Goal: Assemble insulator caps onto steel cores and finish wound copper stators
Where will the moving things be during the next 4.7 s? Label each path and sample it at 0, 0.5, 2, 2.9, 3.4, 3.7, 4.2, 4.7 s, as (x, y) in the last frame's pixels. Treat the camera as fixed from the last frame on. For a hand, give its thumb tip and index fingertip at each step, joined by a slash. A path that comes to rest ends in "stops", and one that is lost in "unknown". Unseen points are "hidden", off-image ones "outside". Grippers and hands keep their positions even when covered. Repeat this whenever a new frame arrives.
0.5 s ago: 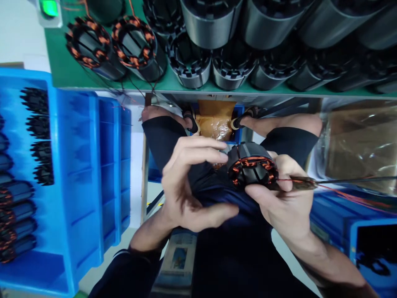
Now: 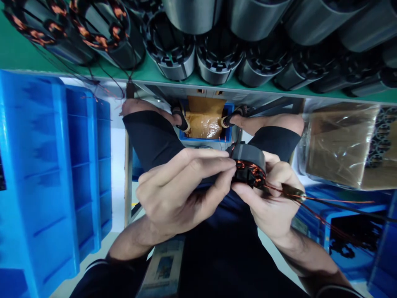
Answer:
copper-wound steel stator: (248, 166) (238, 161) (231, 179) (229, 172) (231, 177) (230, 178) stops
thin metal pick tool: (297, 195) (278, 186) (286, 180) (276, 177) (280, 178) (275, 177) (276, 181) (267, 182)
left hand: (244, 176)/(243, 166) (225, 156)/(226, 159) (244, 190)/(229, 168) (221, 175)/(226, 177) (231, 187)/(229, 182) unknown
right hand: (229, 181)/(269, 196) (223, 174)/(254, 189) (239, 184)/(265, 191) (230, 172)/(259, 186) (232, 180)/(262, 190) (219, 196)/(262, 189) (229, 186)/(260, 194) (229, 186)/(250, 193)

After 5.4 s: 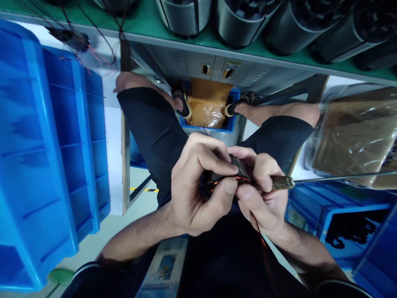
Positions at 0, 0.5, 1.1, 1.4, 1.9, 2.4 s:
copper-wound steel stator: (231, 175) (236, 176) (239, 174) (236, 178) (234, 173) (227, 171)
left hand: (252, 192)/(234, 175) (270, 199)/(236, 182) (239, 185)/(231, 176) (276, 221)/(245, 170) (296, 216)/(262, 171) (228, 176)/(229, 164)
right hand: (233, 186)/(261, 193) (244, 178)/(267, 190) (239, 179)/(260, 193) (251, 173)/(266, 186) (242, 172)/(267, 185) (225, 181)/(263, 191)

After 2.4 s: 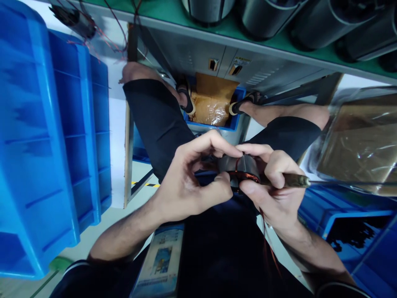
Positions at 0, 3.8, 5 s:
copper-wound steel stator: (239, 170) (126, 125) outside
left hand: (241, 174)/(242, 162) (69, 135)/(110, 120) unknown

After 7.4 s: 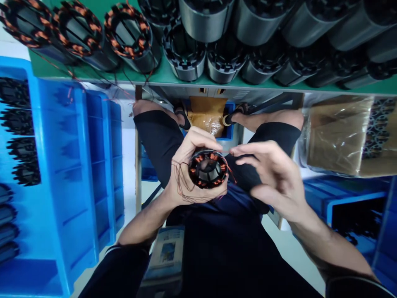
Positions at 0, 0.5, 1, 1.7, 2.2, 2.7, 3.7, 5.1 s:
copper-wound steel stator: (208, 168) (212, 164) (201, 156) (221, 179) (226, 197) (215, 180) (213, 179) (233, 174)
left hand: (235, 190)/(217, 147) (232, 195)/(223, 149) (219, 174)/(215, 146) (243, 196)/(238, 164) (243, 218)/(246, 165) (235, 194)/(225, 166) (234, 193)/(223, 166) (198, 194)/(218, 196)
right hand: (248, 190)/(245, 160) (237, 189)/(248, 177) (240, 205)/(248, 192) (223, 181)/(230, 180) (239, 187)/(244, 180) (263, 198)/(248, 197) (249, 205)/(242, 189) (243, 185)/(257, 193)

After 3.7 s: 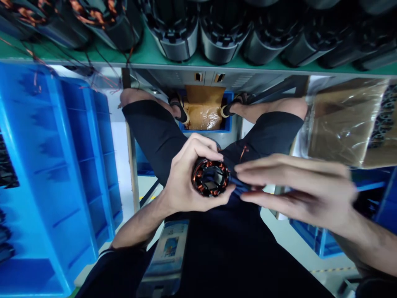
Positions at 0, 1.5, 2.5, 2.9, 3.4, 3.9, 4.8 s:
copper-wound steel stator: (211, 175) (233, 169) (227, 182) (192, 168) (185, 163) (197, 159) (185, 141)
wire cutters with light blue handles: hidden hidden hidden hidden hidden (290, 137) (246, 160)
left hand: (234, 190)/(222, 162) (194, 194)/(216, 193) (235, 189)/(240, 173) (190, 167)/(198, 162) (199, 166)/(193, 149) (221, 169)/(209, 137) (190, 145)/(181, 141)
right hand: (251, 203)/(244, 187) (244, 183)/(259, 189) (259, 185)/(282, 197) unknown

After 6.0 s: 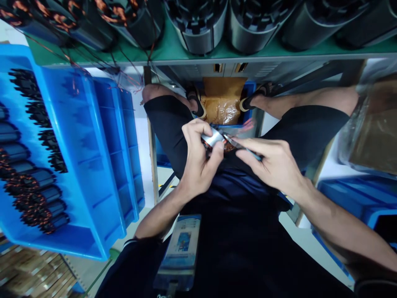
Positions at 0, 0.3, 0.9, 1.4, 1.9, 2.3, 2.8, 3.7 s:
copper-wound steel stator: (213, 138) (209, 126) (211, 149) (221, 153) (227, 158) (227, 159) (234, 171) (224, 164)
wire cutters with light blue handles: (241, 147) (227, 128) (246, 147) (264, 171) (266, 173) (265, 164) (269, 172) (256, 168)
left hand: (221, 144)/(212, 137) (212, 119)/(205, 120) (204, 176)/(201, 125) (223, 171)/(225, 133) (238, 176)/(237, 138) (242, 184)/(223, 139) (248, 198)/(239, 155) (218, 157)/(224, 156)
right hand: (233, 152)/(226, 142) (218, 125)/(232, 138) (221, 165)/(224, 157) (257, 172)/(238, 148) (259, 171)/(240, 155) (261, 164)/(242, 140) (259, 172)/(245, 140) (252, 170)/(241, 140)

